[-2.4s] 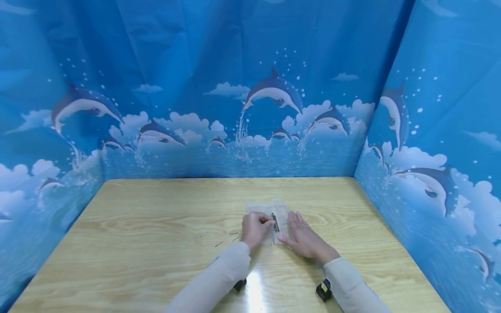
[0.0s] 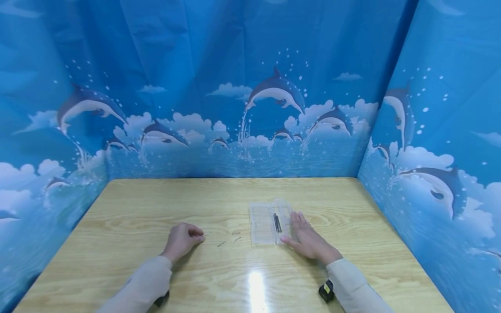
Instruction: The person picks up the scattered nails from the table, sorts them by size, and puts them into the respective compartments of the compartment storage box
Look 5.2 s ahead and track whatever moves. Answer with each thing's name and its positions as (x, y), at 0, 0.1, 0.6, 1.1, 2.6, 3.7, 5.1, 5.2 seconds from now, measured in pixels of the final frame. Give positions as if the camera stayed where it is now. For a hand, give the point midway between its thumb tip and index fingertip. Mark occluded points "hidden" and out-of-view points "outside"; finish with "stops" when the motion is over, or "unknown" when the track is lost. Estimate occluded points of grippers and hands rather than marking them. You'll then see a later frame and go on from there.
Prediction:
small thin nail: (206, 235) (206, 235) (207, 234) (207, 235) (259, 210) (285, 210) (287, 214) (286, 214)
left hand: (202, 237) (202, 237) (202, 237) (202, 237) (254, 212) (286, 209) stops

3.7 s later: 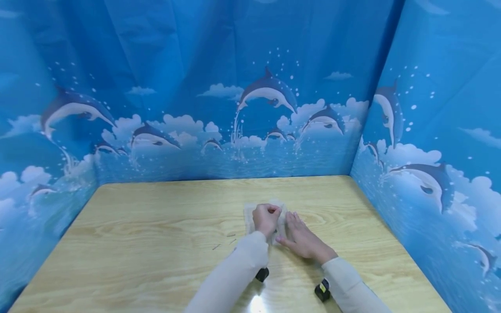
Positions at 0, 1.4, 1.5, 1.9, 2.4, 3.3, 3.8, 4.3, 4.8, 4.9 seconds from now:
left hand: (280, 209) (281, 211) (281, 212) (281, 211) (265, 210) (213, 237) (212, 251) stops

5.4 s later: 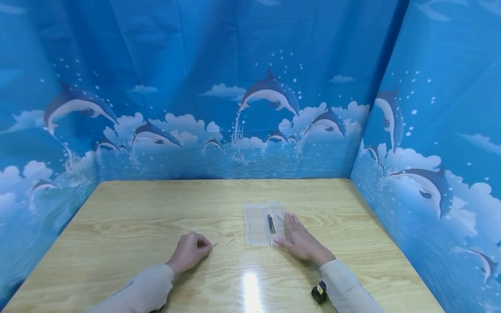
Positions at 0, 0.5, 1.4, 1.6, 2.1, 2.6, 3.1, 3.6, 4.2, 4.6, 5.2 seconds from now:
small thin nail: (214, 245) (216, 240) (259, 213) (265, 210) (278, 208) (281, 209) (282, 211) (281, 215) stops
left hand: (210, 249) (214, 243) (256, 214) (262, 214) (275, 212) (279, 212) (280, 213) (278, 215) (278, 216) (279, 213) (263, 208)

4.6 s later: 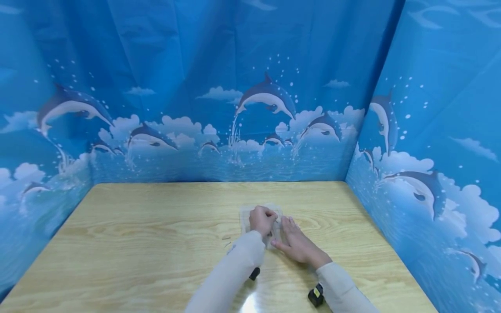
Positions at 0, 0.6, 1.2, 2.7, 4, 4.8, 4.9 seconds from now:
left hand: (276, 216) (260, 211) (237, 217) (223, 240) stops

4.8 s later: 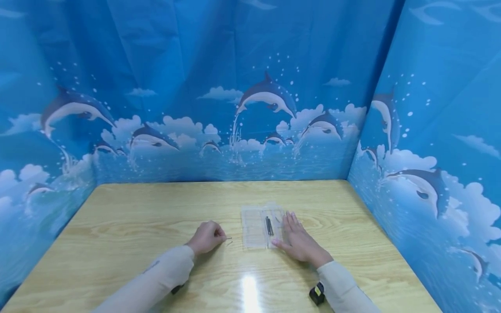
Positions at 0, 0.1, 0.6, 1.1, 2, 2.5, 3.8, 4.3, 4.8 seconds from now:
small thin nail: (228, 238) (228, 238) (229, 234) (235, 221) (265, 210) (274, 212) (277, 217) stops
left hand: (224, 239) (224, 239) (224, 236) (230, 222) (261, 211) (269, 213) (276, 214) stops

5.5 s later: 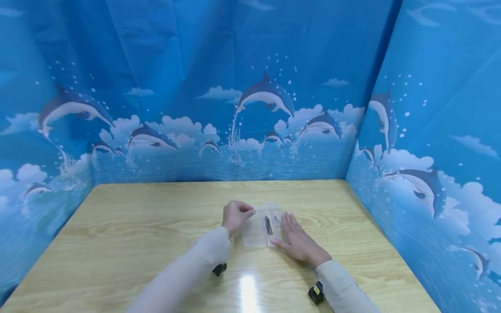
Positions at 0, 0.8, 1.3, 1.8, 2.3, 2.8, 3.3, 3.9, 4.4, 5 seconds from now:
small thin nail: (228, 242) (228, 242) (228, 242) (229, 243) (230, 244) (230, 245) (229, 245) (237, 226) (256, 216) (271, 211)
left hand: (253, 211) (228, 235) (225, 247) (226, 245) (226, 246) (225, 247) (225, 247) (233, 228) (252, 217) (267, 212)

